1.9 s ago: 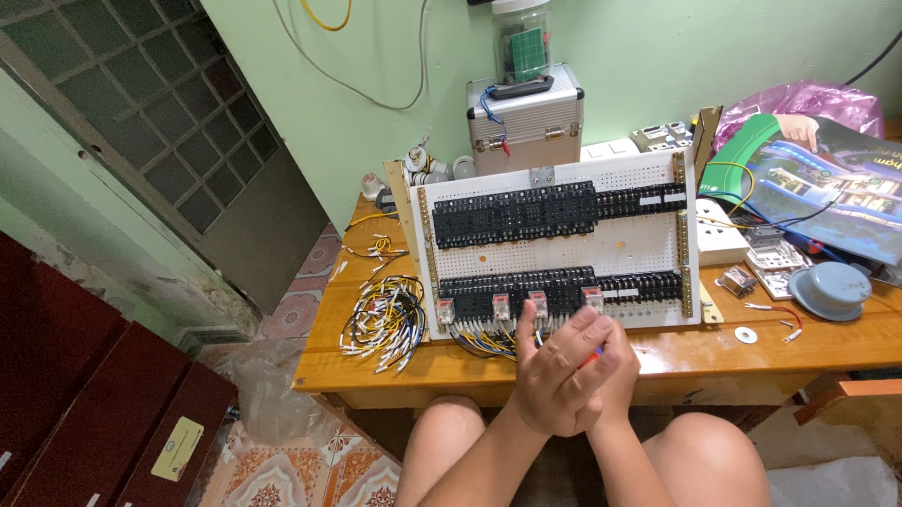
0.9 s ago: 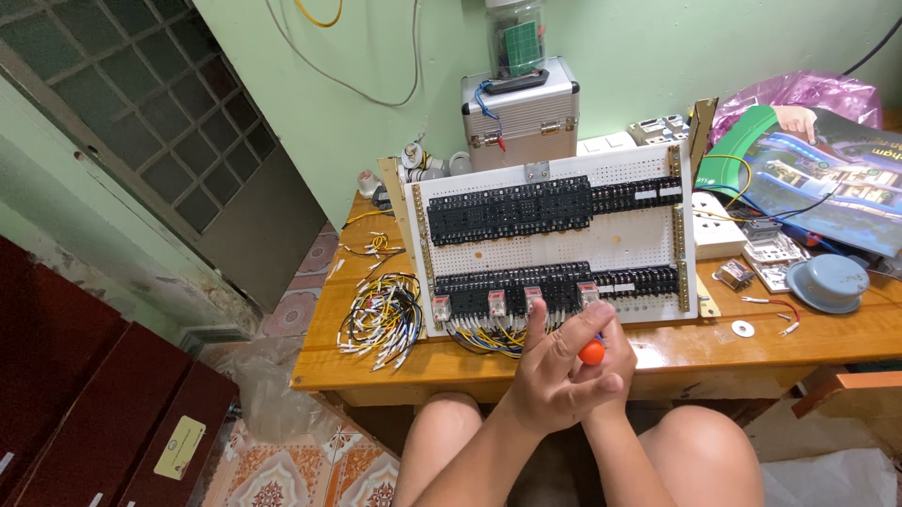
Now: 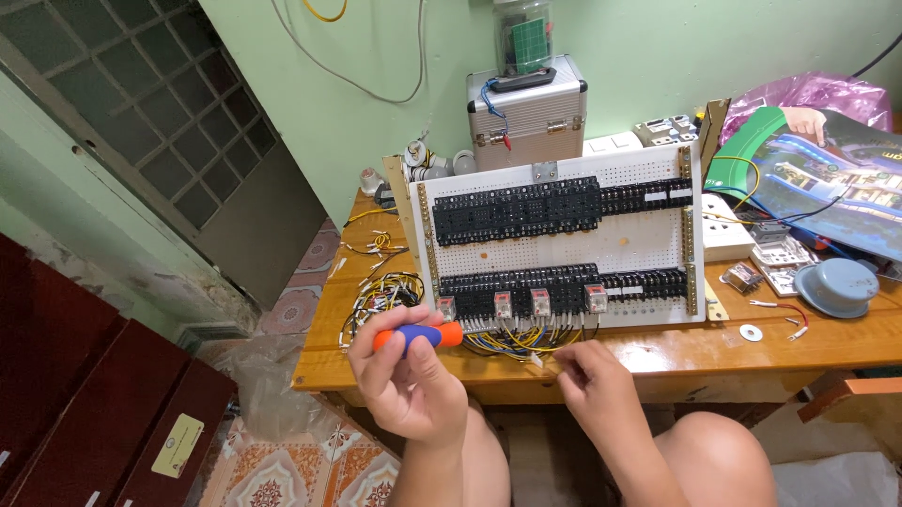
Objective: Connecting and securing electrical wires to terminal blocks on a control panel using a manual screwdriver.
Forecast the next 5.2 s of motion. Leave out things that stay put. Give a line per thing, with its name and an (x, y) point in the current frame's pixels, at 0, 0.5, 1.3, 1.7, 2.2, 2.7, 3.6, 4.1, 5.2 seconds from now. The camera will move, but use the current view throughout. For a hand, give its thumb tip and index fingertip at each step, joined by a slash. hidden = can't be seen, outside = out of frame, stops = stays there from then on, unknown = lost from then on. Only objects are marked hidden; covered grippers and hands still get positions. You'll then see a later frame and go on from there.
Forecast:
orange and blue screwdriver: (434, 335) (442, 335) (460, 330) (482, 338) (494, 344) (513, 365) (523, 344) (501, 358) (503, 346)
left hand: (418, 345)/(401, 340) (427, 335)/(415, 320) (452, 335)/(452, 326) (487, 348)/(493, 347) (503, 365)/(520, 376) (531, 390)/(547, 380) (534, 361)/(522, 316) (512, 373)/(498, 353) (517, 376)/(524, 337)
right hand: (568, 376)/(556, 362) (551, 393)/(553, 386) (521, 342)/(520, 341) (518, 337)/(519, 340) (518, 338)/(519, 342) (514, 340)/(520, 345) (515, 331)/(519, 337) stops

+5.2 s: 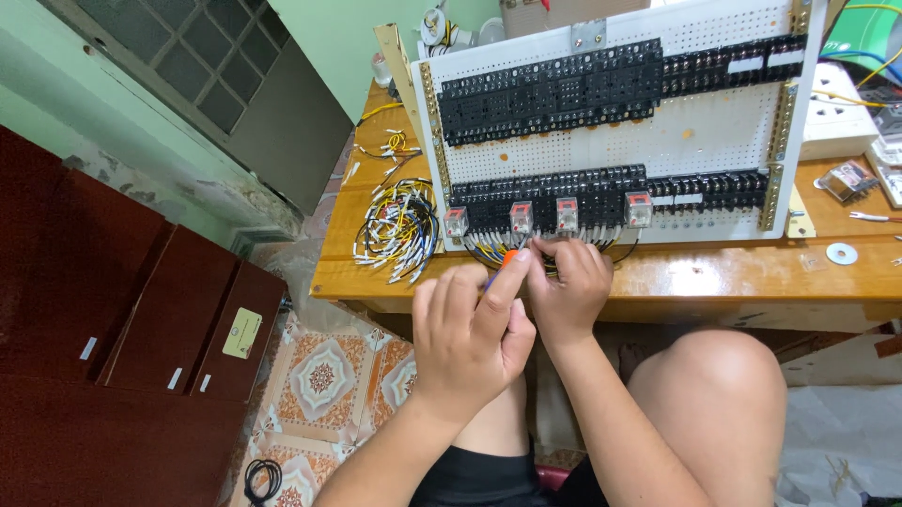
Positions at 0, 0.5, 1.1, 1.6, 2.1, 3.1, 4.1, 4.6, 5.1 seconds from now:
orange and blue screwdriver: (503, 266) (503, 277) (511, 280) (503, 290) stops
short black wire with white ends: (620, 258) (623, 267) (618, 268) (611, 270) (608, 267) (610, 271) (612, 270) (612, 270) (607, 278)
left hand: (519, 301)/(529, 257) (511, 313)/(499, 288) (513, 324)/(508, 299) (500, 342)/(506, 322) (506, 337)/(496, 308) (519, 328)/(511, 316) (512, 326)/(516, 318) (498, 329)/(510, 314) (506, 333)/(518, 318)
right hand: (534, 243)/(535, 249) (533, 247)/(533, 253) (530, 250)/(532, 250) (531, 247)/(530, 249) (532, 247)/(531, 246) (532, 247)/(532, 249) (532, 246)/(532, 249) (532, 247)/(531, 248) (603, 245)/(609, 248)

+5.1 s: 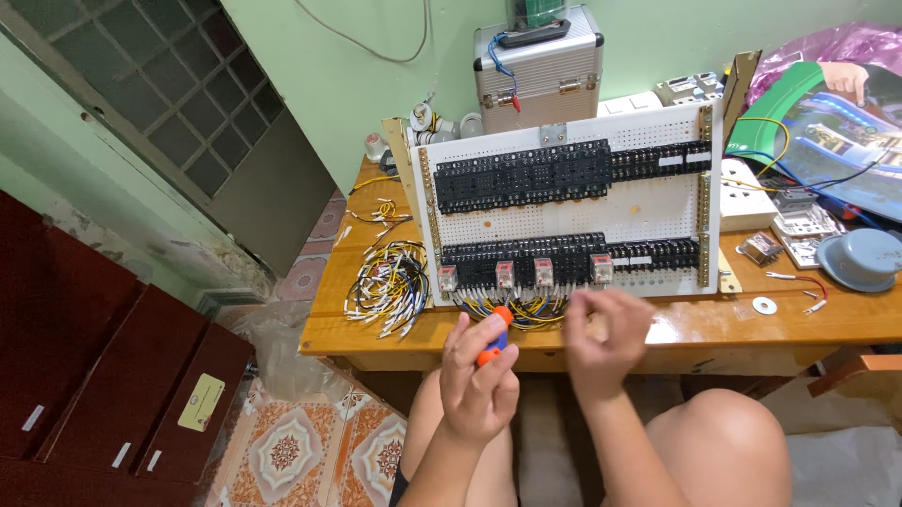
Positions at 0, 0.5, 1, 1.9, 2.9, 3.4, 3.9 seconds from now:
left hand: (503, 367)/(513, 352) (512, 357)/(527, 345) (512, 339)/(508, 320) (516, 351)/(512, 331) (496, 353)/(500, 336) (497, 346)/(502, 326) (499, 340)/(503, 332)
right hand: (577, 293)/(582, 295) (659, 278)/(664, 274) (557, 311)/(563, 308) (680, 299)/(680, 295) (680, 286)/(720, 263) (685, 276)/(695, 256) (687, 279)/(696, 256)

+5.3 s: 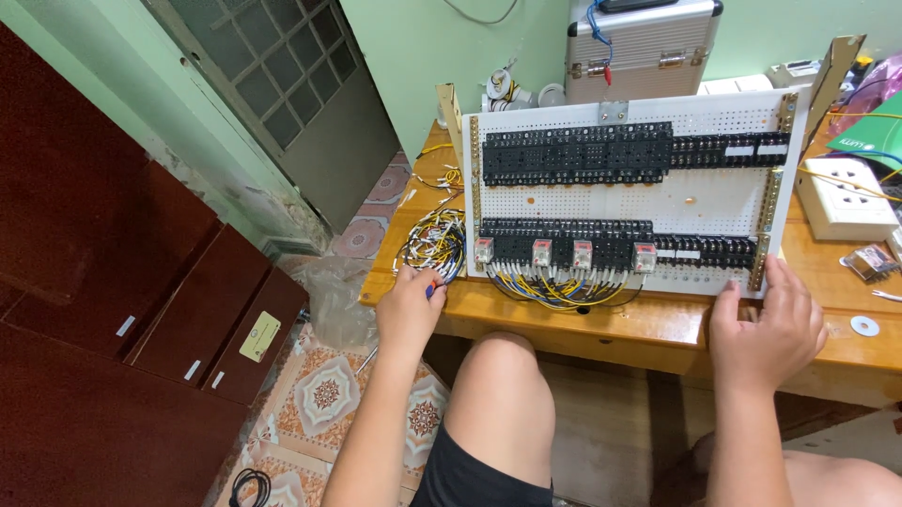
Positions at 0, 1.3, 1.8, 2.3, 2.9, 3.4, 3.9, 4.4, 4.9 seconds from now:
orange and blue screwdriver: (417, 304) (416, 286) (645, 315) hidden hidden (683, 368) (632, 307) (665, 311) (684, 311)
short dark wire with white ends: hidden hidden (764, 334) (737, 336) (721, 331) (727, 334) (700, 310) (680, 297) (677, 295)
left hand: (442, 289)/(440, 287) (445, 261)/(443, 258) (691, 332)/(694, 336) (705, 356)/(699, 357) (710, 368)/(699, 373) (703, 370)/(702, 383) (621, 332)/(628, 302) (670, 342)/(689, 345) (696, 335)/(726, 340)
right hand: (739, 287)/(768, 260) (738, 290)/(769, 262) (793, 319)/(772, 286) (732, 320)/(724, 294) (690, 322)/(685, 310) (694, 326)/(693, 322) (671, 290)/(675, 287) (663, 280)/(666, 278) (661, 277)/(668, 274)

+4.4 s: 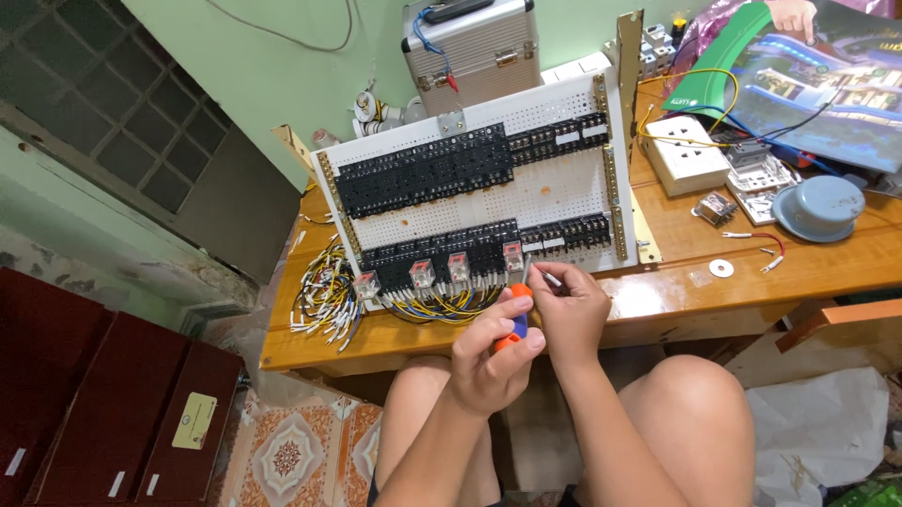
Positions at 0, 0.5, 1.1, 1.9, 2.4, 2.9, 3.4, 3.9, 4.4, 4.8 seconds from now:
orange and blue screwdriver: (517, 310) (531, 306) (535, 292) (526, 286) (520, 282) (521, 303) (515, 297) (446, 289) (463, 291) (469, 291)
left hand: (532, 337)/(541, 339) (550, 325)/(568, 327) (544, 313)/(557, 308) (548, 297)/(541, 262) (552, 303)/(526, 285) (546, 295)/(529, 280) (535, 295)/(526, 276) (447, 311)/(444, 292) (463, 306)/(461, 290) (472, 304)/(470, 288)
right hand: (534, 269)/(536, 267) (533, 266)/(538, 263) (536, 271)/(544, 269) (539, 286)/(537, 274) (540, 278)/(532, 267) (537, 277)/(554, 279) (537, 277)/(553, 285) stops

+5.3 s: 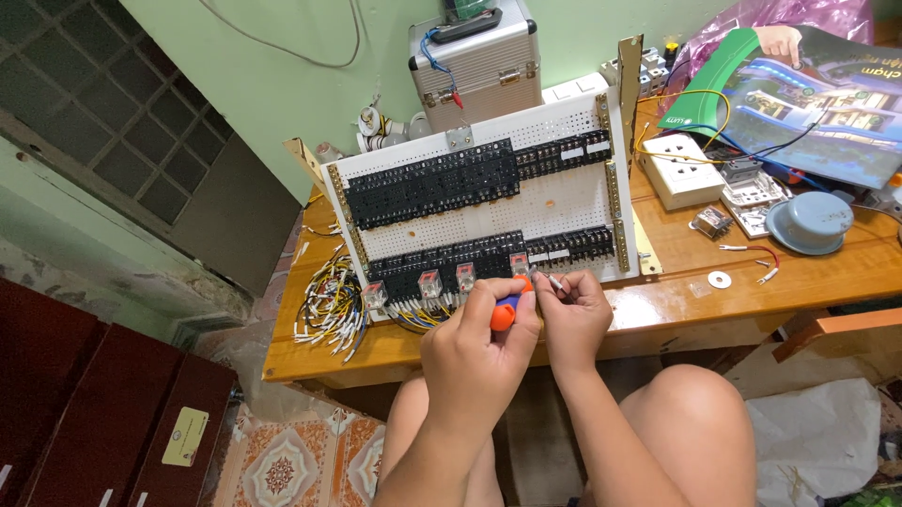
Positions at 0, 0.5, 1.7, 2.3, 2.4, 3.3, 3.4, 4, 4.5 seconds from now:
orange and blue screwdriver: (513, 299) (532, 302) (530, 310) (512, 301) (526, 314) (516, 302) (527, 309) (531, 282) (544, 287)
short dark wire with white ends: (558, 287) (559, 286) (550, 286) (542, 276) (541, 277) (554, 281) (553, 278) (557, 279) (561, 279)
left hand: (528, 301)/(518, 288) (551, 301)/(541, 292) (547, 326)/(560, 327) (532, 338)/(554, 322) (544, 345)/(567, 330) (527, 340)/(547, 323) (537, 349)/(553, 324) (549, 301)/(563, 283) (567, 316)/(576, 309)
right hand: (539, 276)/(562, 301) (540, 280)/(564, 303) (561, 287)/(557, 304) (557, 282)/(553, 301) (559, 284)/(555, 303) (552, 285)/(556, 296) (547, 285)/(554, 296) (560, 277)/(567, 290) (540, 280)/(565, 291)

